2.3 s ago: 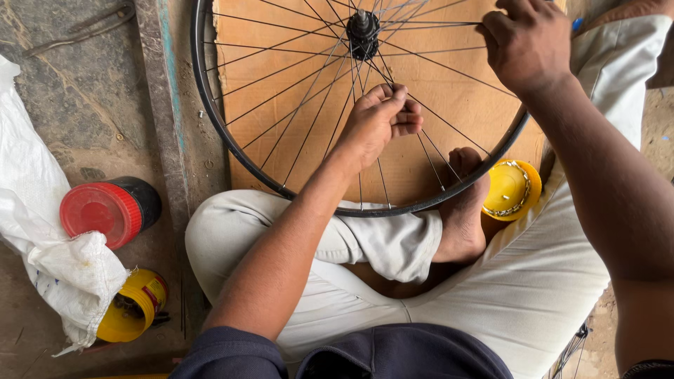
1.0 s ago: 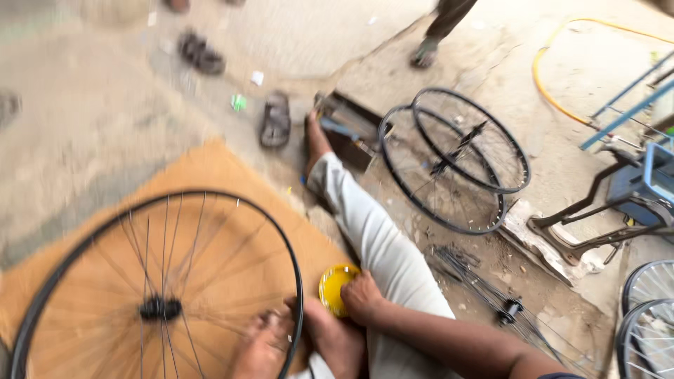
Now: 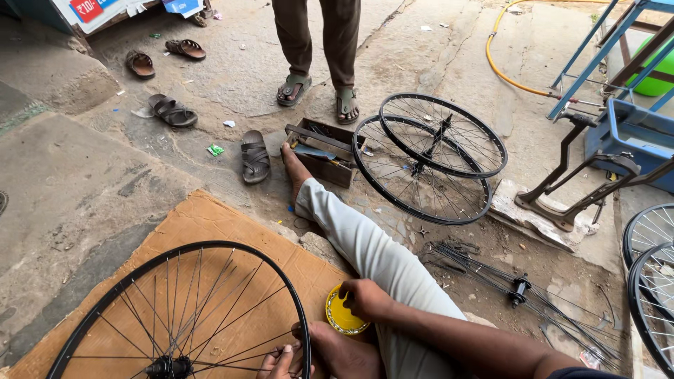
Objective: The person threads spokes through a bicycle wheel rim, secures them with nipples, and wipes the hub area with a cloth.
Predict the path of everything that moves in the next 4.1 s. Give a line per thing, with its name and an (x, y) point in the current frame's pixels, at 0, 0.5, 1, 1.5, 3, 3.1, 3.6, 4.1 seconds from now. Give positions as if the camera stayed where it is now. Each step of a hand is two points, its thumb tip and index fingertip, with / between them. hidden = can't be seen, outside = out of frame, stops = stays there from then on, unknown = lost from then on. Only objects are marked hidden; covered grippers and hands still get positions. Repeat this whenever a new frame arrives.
black spoked bicycle wheel: (168, 366) (161, 360) outside outside outside outside (173, 353) (175, 356)
left hand: (289, 349)/(287, 350) (286, 338)/(279, 337) (275, 351)/(268, 353) (282, 351)/(276, 353) (291, 350)/(285, 355) (294, 348)/(288, 353) (293, 344)/(285, 343) (297, 345)/(287, 345)
right hand: (350, 306)/(344, 298) (332, 341)/(331, 338) (330, 342)/(326, 339) (309, 346)/(305, 333) (304, 347)/(297, 320) (307, 347)/(302, 327) (313, 340)/(310, 324) (314, 345)/(313, 330)

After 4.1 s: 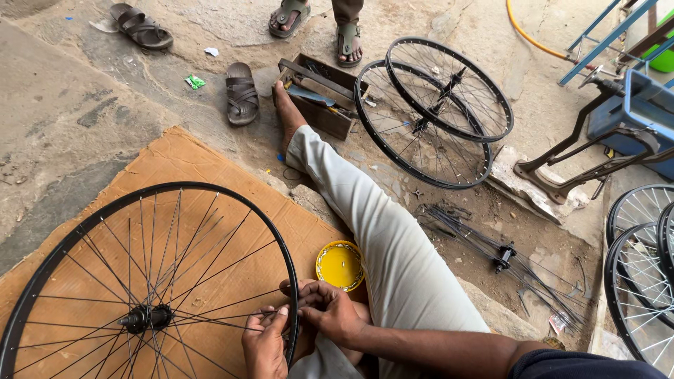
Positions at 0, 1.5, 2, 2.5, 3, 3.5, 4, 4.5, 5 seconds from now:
black spoked bicycle wheel: (148, 318) (138, 318) (152, 317) (153, 312) (150, 312) (143, 313) (155, 305) (152, 309) (151, 336)
left hand: (283, 310)/(273, 308) (279, 306)/(269, 306) (278, 297)/(267, 297) (284, 297)/(272, 296) (285, 297)/(274, 297) (277, 297)/(267, 298) (291, 299)/(280, 297) (295, 303)/(281, 301) (294, 325)/(280, 325)
right hand: (302, 313)/(301, 297) (294, 314)/(289, 292) (300, 307)/(302, 288) (294, 302)/(297, 284) (296, 302)/(300, 292) (291, 313)/(289, 310) (299, 312)/(296, 312) (301, 321)/(297, 322) (272, 268)/(264, 262)

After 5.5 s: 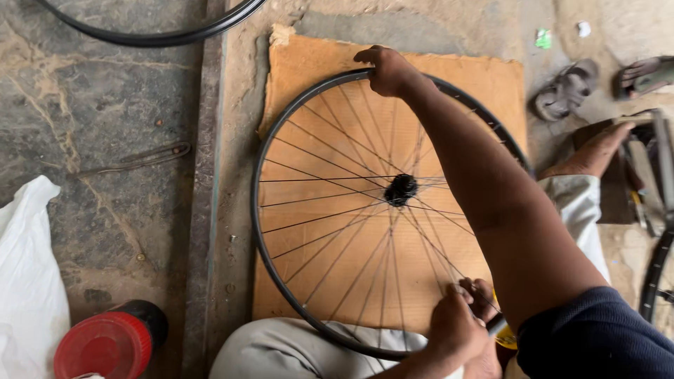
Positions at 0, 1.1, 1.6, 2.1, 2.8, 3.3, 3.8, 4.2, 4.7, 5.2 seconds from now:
black spoked bicycle wheel: (400, 191) (400, 195) (403, 200) (400, 196) (403, 198) (401, 198) (409, 186) (408, 186) (420, 181) (421, 180)
left hand: (484, 320)/(465, 300) (487, 323)/(469, 299) (484, 320)/(466, 296) (482, 322)/(465, 296) (479, 323)/(462, 295) (479, 320)/(465, 298) (478, 321)/(467, 301) (475, 318)/(462, 297) (478, 310)/(466, 292) (492, 301)/(485, 291)
right hand: (372, 75)/(357, 58) (307, 107)/(298, 107) (318, 112)/(298, 109) (294, 126)/(267, 132) (282, 153)/(260, 160) (276, 165)/(268, 173) (269, 227)/(273, 230) (288, 268)/(293, 264) (295, 260)/(295, 259) (522, 324)/(524, 314)

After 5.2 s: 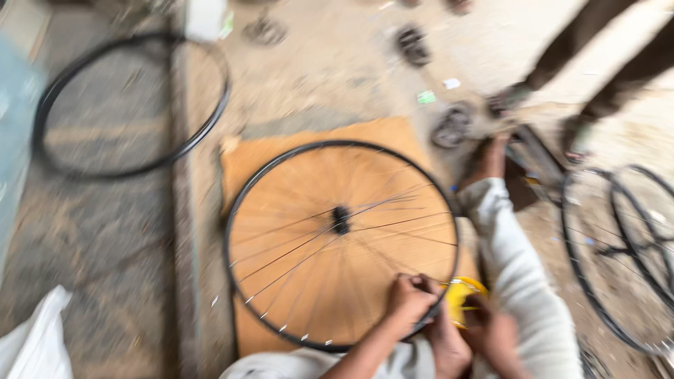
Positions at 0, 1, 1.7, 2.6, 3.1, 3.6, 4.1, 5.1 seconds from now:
black spoked bicycle wheel: (340, 220) (354, 214) (349, 222) (352, 213) (357, 216) (352, 215) (350, 213) (357, 216)
left hand: (432, 296)/(425, 290) (423, 288)/(411, 275) (420, 302)/(406, 288) (420, 300)/(406, 288) (430, 298)/(417, 283) (426, 298)/(414, 285) (420, 295)/(409, 283) (424, 295)/(415, 282)
right hand: (468, 307)/(469, 298) (436, 301)/(434, 299) (547, 264)/(541, 249) (462, 319)/(464, 320) (428, 311)/(427, 307) (446, 314)/(447, 304) (453, 317)/(455, 320) (436, 306)/(434, 307)

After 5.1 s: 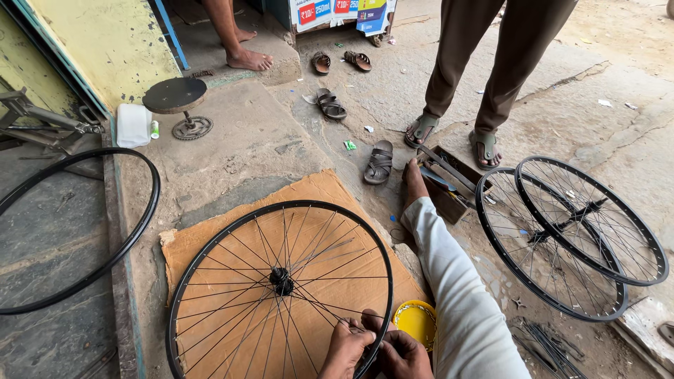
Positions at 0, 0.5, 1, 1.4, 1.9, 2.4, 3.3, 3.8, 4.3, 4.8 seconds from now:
black spoked bicycle wheel: (281, 281) (259, 307) (252, 300) (246, 301) (245, 307) (259, 296) (259, 288) (262, 288) (268, 288) (279, 283)
shallow yellow dish of spoke nipples: (415, 324) (415, 324) (399, 327) (393, 309) (390, 309) (401, 298) (395, 306) stops
left hand: (371, 334)/(360, 324) (363, 346)/(347, 351) (354, 343)/(340, 337) (352, 343)/(336, 339) (349, 348)/(337, 342) (336, 360)/(321, 361) (361, 329)/(354, 331) (360, 328)/(352, 328) (362, 327)/(357, 328) (373, 333)/(366, 327)
right hand: (379, 343)/(378, 345) (433, 296)/(434, 290) (394, 314)/(381, 307) (392, 298)/(391, 289) (392, 289)/(389, 281) (396, 308)/(396, 305) (378, 347)/(379, 343) (378, 347)/(381, 345) (381, 350)/(383, 349) (387, 351)/(385, 347)

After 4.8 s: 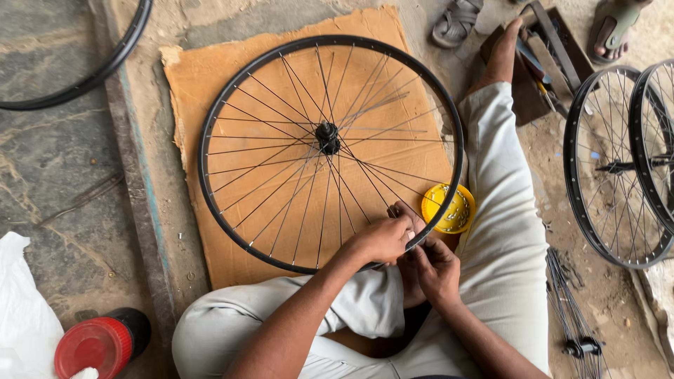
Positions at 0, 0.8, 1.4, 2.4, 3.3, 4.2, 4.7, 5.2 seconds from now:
black spoked bicycle wheel: (327, 138) (329, 138) (316, 155) (328, 172) (330, 162) (307, 148) (311, 155) (311, 153)
left hand: (416, 231)/(408, 222) (397, 243)/(395, 245) (395, 259)/(381, 265) (353, 177)/(360, 182) (353, 188)/(358, 193) (392, 220)/(397, 220) (407, 224)/(399, 216) (405, 222)/(398, 215)
right hand: (414, 248)/(413, 244) (426, 260)/(424, 252) (441, 218)/(429, 199) (424, 163)/(420, 163) (369, 181)/(369, 174) (445, 202)/(447, 196) (438, 245)/(435, 242) (425, 235)/(434, 228)

